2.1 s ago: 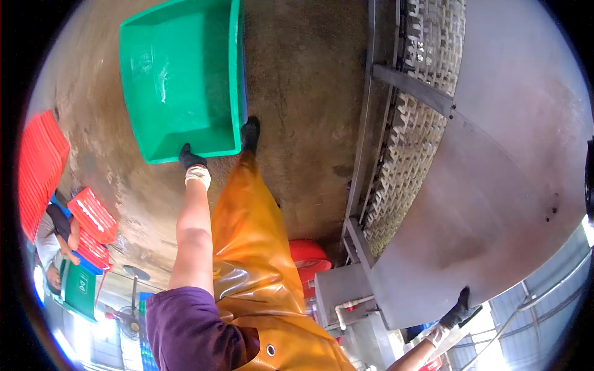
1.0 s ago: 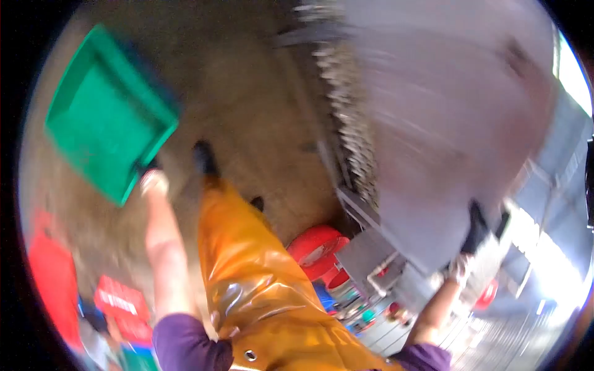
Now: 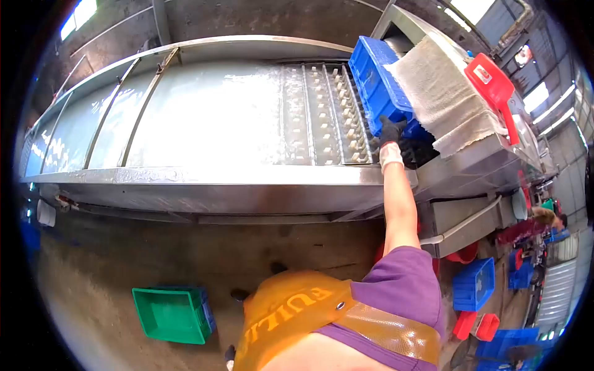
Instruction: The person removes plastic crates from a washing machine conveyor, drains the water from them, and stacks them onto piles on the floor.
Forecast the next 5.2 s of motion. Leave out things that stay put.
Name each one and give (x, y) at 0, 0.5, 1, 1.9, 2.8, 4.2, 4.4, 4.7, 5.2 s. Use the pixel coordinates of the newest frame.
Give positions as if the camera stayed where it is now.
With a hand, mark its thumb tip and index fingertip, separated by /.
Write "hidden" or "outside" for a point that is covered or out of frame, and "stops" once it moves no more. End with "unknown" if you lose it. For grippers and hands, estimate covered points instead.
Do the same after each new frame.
blue plastic crate: (382, 85) (377, 98) (339, 92) (133, 299) (154, 319) stops
blue plastic crate: hidden hidden hidden hidden (267, 169) (393, 84) (383, 91) (390, 91) (355, 95)
left hand: (231, 345)/(232, 346) (216, 317)/(215, 317) (234, 335)/(234, 334) (178, 319)/(178, 317) (185, 325)/(187, 324) (227, 304)/(221, 299) (210, 297)/(203, 292) (219, 323)/(215, 320) (237, 333)/(237, 332)
right hand: (383, 120)/(399, 117) (389, 126)/(378, 120) (359, 127)/(364, 122) (205, 194)/(203, 173) (223, 177)/(228, 148) (374, 105)/(385, 99) (372, 118)/(378, 114) (384, 115)/(389, 112) (367, 126)/(369, 120)

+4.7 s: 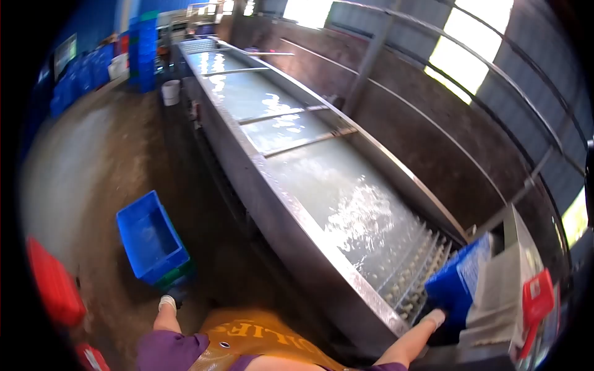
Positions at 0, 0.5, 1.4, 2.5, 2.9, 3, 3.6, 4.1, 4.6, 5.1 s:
blue plastic crate: (459, 283) (432, 268) (236, 157) (151, 235) (140, 231) (141, 226) stops
blue plastic crate: hidden hidden hidden hidden (471, 332) (471, 332) (471, 332) (482, 312) (474, 312) (458, 285)
left hand: (186, 298)/(186, 293) (184, 316)/(184, 315) (201, 204)/(201, 197) (146, 252)/(146, 257) (162, 246)/(171, 248) (190, 236)/(196, 238) (368, 271)/(361, 267) (363, 267)/(358, 263) stops
right hand: (441, 300)/(447, 300) (422, 296)/(427, 294) (200, 234)/(200, 213) (300, 242)/(324, 229) (308, 236)/(329, 229) (302, 231)/(324, 222) (460, 329)/(464, 335) (464, 309)/(473, 323) (466, 307)/(471, 311) (449, 295)/(449, 293)

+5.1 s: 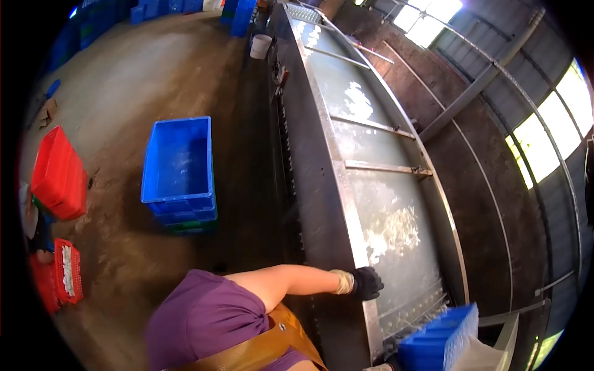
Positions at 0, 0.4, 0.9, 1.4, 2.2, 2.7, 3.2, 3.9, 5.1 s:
blue plastic crate: (440, 340) (427, 331) (358, 204) (205, 154) (170, 151) (179, 156) stops
left hand: (377, 294)/(375, 287) (371, 289)/(377, 277) (333, 249)/(324, 213) (212, 203)/(216, 202) (179, 219)/(182, 214) (223, 241)/(225, 240) (386, 290)/(396, 283) (391, 308)/(386, 303) (396, 315)/(393, 311)
right hand: (427, 344)/(428, 341) (417, 359)/(418, 355) (346, 266)/(366, 261) (206, 199)/(198, 184) (175, 191)/(170, 181) (260, 264)/(263, 255) (377, 362)/(394, 369) (394, 362)/(391, 366) outside

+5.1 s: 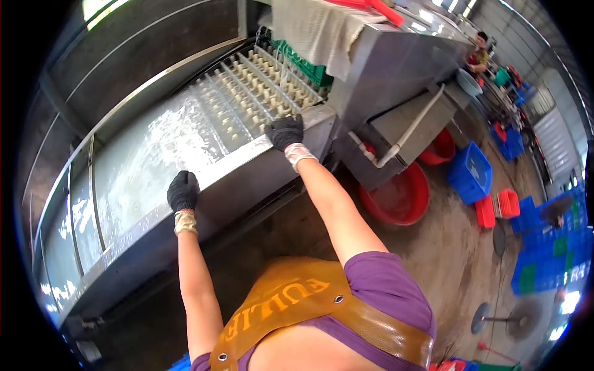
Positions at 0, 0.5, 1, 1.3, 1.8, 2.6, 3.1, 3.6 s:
green plastic crate: (302, 61) (274, 63) (248, 70) (218, 97) (103, 233) (145, 364) outside outside
left hand: (190, 174)/(189, 177) (190, 175)/(190, 180) (189, 177)/(188, 180) (186, 185)/(181, 178) (113, 300)/(79, 320) outside outside outside
right hand: (267, 127)/(276, 129) (291, 108)/(291, 97) (268, 100)/(260, 96) (242, 105)/(251, 100) (136, 218)/(128, 186) (156, 254)/(145, 256) outside (197, 365)/(190, 366)

